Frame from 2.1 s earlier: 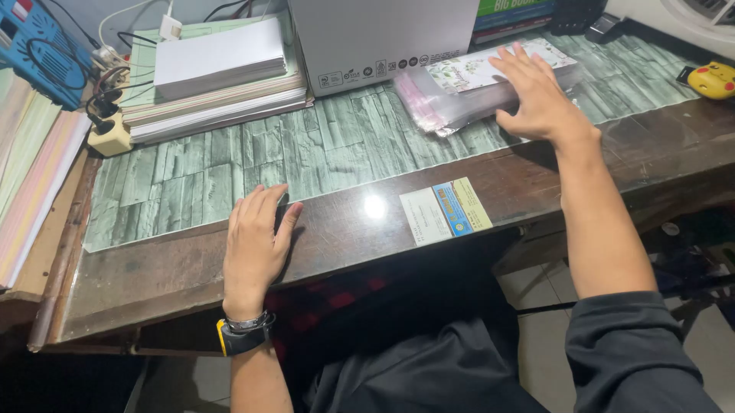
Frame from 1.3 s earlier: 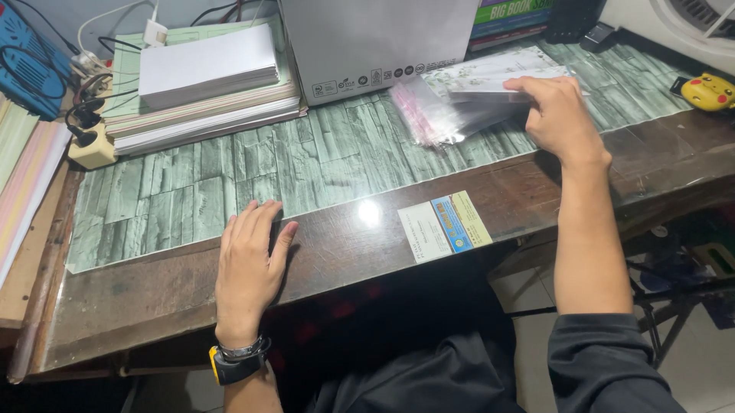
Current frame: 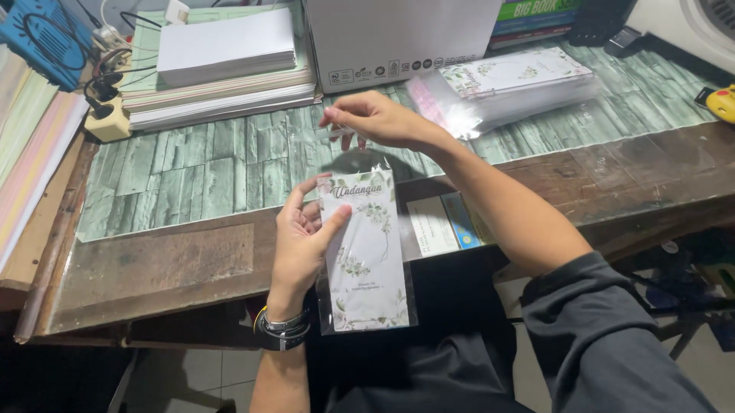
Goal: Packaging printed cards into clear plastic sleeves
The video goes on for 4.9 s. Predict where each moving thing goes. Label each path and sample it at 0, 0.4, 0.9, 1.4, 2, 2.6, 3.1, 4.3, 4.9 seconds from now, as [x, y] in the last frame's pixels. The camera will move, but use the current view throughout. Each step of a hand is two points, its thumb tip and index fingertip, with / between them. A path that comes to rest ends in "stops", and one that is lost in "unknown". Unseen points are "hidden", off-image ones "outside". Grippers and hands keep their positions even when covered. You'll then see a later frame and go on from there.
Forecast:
floral invitation card: [363, 252] [362, 255] [366, 262] [365, 233] [396, 86] [384, 131] [368, 157] stops
clear plastic sleeve: [363, 243] [361, 246] [365, 249] [364, 234] [372, 228] [263, 204] [256, 203] [257, 196] [257, 196]
left hand: [348, 210]/[332, 177] [346, 210]/[326, 175] [363, 219]/[344, 176] [368, 224]/[332, 171] [372, 235]/[313, 148] [261, 220]/[220, 169] [278, 230]/[263, 190] [297, 229]/[277, 205] [300, 231]/[279, 206]
right hand: [326, 115]/[320, 130] [360, 109]/[350, 150] [371, 175]/[369, 180] [370, 160]/[369, 157] [432, 17]/[437, 19] [383, 89]/[378, 62] [369, 128]/[370, 106] [384, 123]/[381, 89] [549, 99]/[520, 71]

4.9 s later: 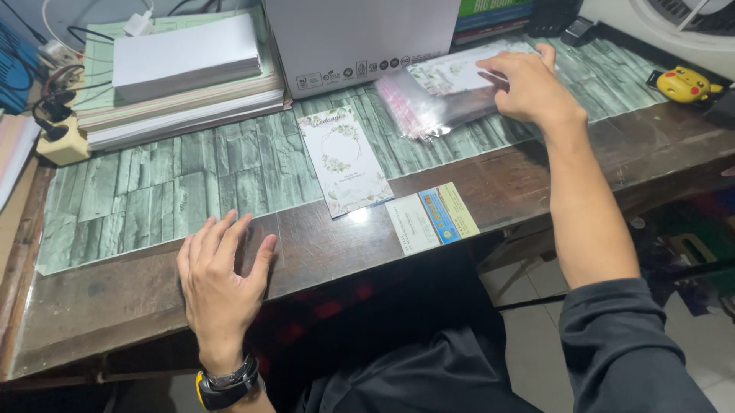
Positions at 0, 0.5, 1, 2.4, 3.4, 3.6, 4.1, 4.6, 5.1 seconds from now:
floral invitation card: [473, 71] [483, 69] [308, 54] [292, 107] [318, 161] [317, 177] [317, 192] [339, 183] [330, 190]
clear plastic sleeve: [466, 73] [475, 71] [305, 52] [285, 103] [314, 155] [317, 170] [317, 184] [336, 178] [328, 176]
left hand: [274, 242]/[251, 218] [275, 242]/[258, 219] [313, 147]/[276, 88] [265, 90]/[267, 78] [318, 132]/[298, 74] [328, 139]/[319, 86] [334, 153]/[326, 109] [331, 142]/[326, 118] [333, 151]/[331, 118]
right hand: [509, 93]/[479, 68] [530, 65]/[508, 60] [345, 64]/[313, 32] [557, 67]/[540, 40] unknown

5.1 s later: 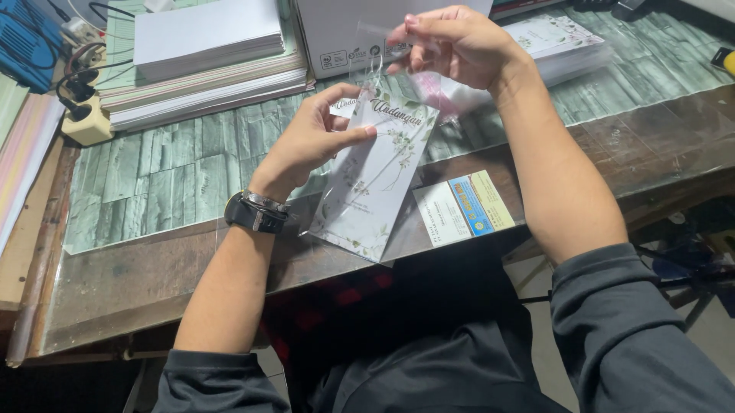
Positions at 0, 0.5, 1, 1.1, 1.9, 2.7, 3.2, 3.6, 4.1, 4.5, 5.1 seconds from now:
floral invitation card: [373, 178] [376, 182] [380, 144] [388, 117] [456, 37] [368, 137] stops
clear plastic sleeve: [372, 163] [375, 175] [375, 172] [376, 180] [299, 99] [248, 192] [249, 197] [264, 198] [266, 186] stops
floral invitation card: [540, 38] [540, 38] [540, 38] [540, 38] [540, 38] [540, 38] [540, 38] [540, 38] [540, 38] [508, 37] [500, 46]
clear plastic sleeve: [535, 40] [535, 40] [535, 40] [535, 40] [535, 40] [535, 40] [535, 40] [535, 40] [535, 40] [499, 32] [484, 43]
left hand: [375, 134]/[372, 98] [382, 146]/[376, 101] [380, 154]/[379, 103] [379, 155]/[381, 104] [293, 128]/[266, 57] [247, 193]/[224, 147] [274, 197]/[245, 147] [289, 198]/[269, 160] [296, 152]/[275, 108] [316, 56]/[305, 38] [312, 76]/[299, 71]
right hand: [409, 25]/[390, 38] [424, 103]/[414, 108] [415, 86]/[411, 84] [416, 58]/[414, 57] [417, 33]/outside [364, 133]/[361, 96] [368, 146]/[376, 109] [367, 151]/[371, 115] [500, 48]/[471, 32] [535, 75]/[514, 39] [531, 80]/[510, 46]

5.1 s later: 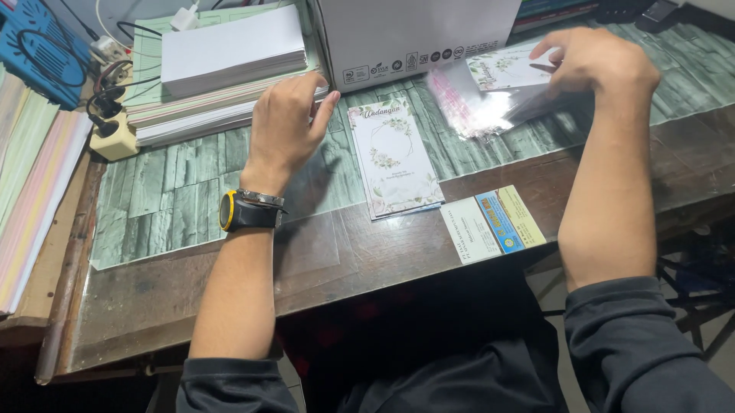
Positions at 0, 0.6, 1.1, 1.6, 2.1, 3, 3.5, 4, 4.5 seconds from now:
floral invitation card: [534, 67] outside [341, 84] [391, 166] [428, 173] [417, 210] [420, 202] [434, 153] [451, 51]
clear plastic sleeve: [527, 69] [473, 3] [350, 86] [387, 162] [405, 167] [407, 200] [409, 196] [410, 173] [415, 140]
left hand: [336, 94]/[323, 90] [388, 111]/[378, 89] [342, 77]/[320, 32] [388, 148]/[383, 103] [410, 147]/[397, 56] [415, 172]/[419, 94] [416, 167]/[416, 105] [414, 161]/[411, 106] [410, 145]/[397, 97]
right hand: [556, 96]/[534, 62] [525, 9]/[522, 17] [378, 70]/[373, 51] [434, 62]/[434, 54] [471, 20]/[438, 45] [467, 95]/[453, 119] [455, 133]/[450, 138] [451, 89]/[451, 92] [481, 21]/[484, 5]

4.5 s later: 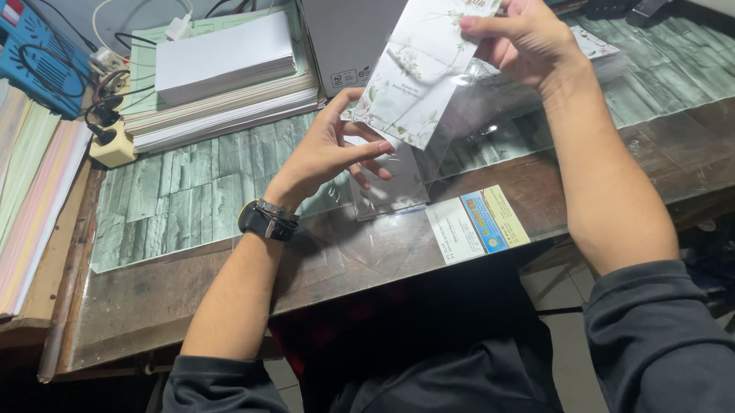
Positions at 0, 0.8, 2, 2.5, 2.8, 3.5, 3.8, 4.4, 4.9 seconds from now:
floral invitation card: [423, 57] [439, 47] [387, 168] [370, 166] [370, 167] [371, 208] stops
clear plastic sleeve: [396, 143] [300, 128] [289, 216] [284, 220] [282, 219] [286, 227] stops
floral invitation card: [586, 46] [586, 46] [586, 46] [586, 46] [586, 46] [586, 46] [526, 111] [549, 131] [437, 347]
clear plastic sleeve: [583, 48] [583, 48] [583, 48] [583, 48] [583, 48] [583, 48] [525, 69] [526, 67] [425, 326]
left hand: [390, 149]/[379, 101] [287, 153]/[275, 103] [349, 271]/[347, 234] [357, 277]/[350, 250] [356, 275]/[346, 254] [359, 274]/[343, 254] [360, 275]/[345, 254] [360, 278]/[346, 256] [440, 349]/[379, 256]
right hand: [461, 25]/[463, 8] [455, 38]/[464, 13] [385, 163]/[378, 131] [381, 222]/[361, 209] [382, 215]/[364, 203] [574, 101]/[549, 60] [564, 97]/[542, 76] [593, 59]/[590, 58] [442, 342]/[425, 300]

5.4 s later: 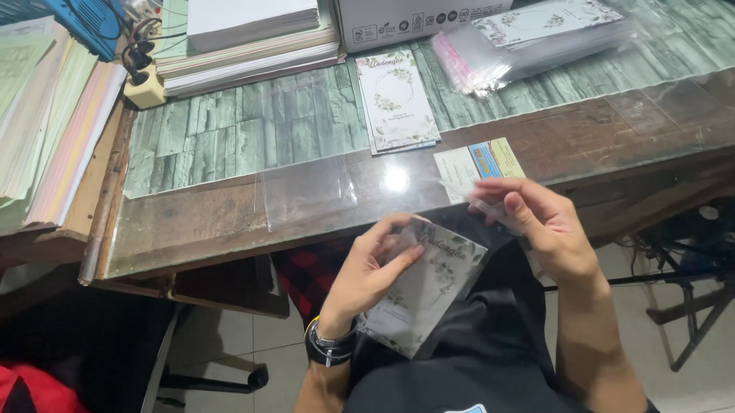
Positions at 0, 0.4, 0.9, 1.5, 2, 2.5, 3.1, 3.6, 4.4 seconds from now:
floral invitation card: [419, 287] [432, 287] [432, 281] [412, 173] [431, 80] [395, 68] [395, 100] [397, 99] [399, 94]
clear plastic sleeve: [425, 279] [436, 281] [434, 278] [415, 248] [419, 235] [396, 256] [312, 194] [299, 137] [310, 149]
left hand: [423, 251]/[425, 226] [439, 264]/[444, 219] [440, 259]/[437, 208] [407, 237]/[384, 204] [395, 231]/[365, 179] [376, 237]/[369, 196] [301, 208]/[271, 148] [302, 152]/[263, 102] [354, 164]/[353, 134]
right hand: [510, 195]/[483, 181] [492, 224]/[483, 248] [453, 245]/[456, 242] [454, 151]/[452, 140] [463, 50]/[475, 54] [406, 52]/[410, 38] [399, 100]/[397, 82] [399, 98]/[399, 83] [491, 28]/[480, 6]

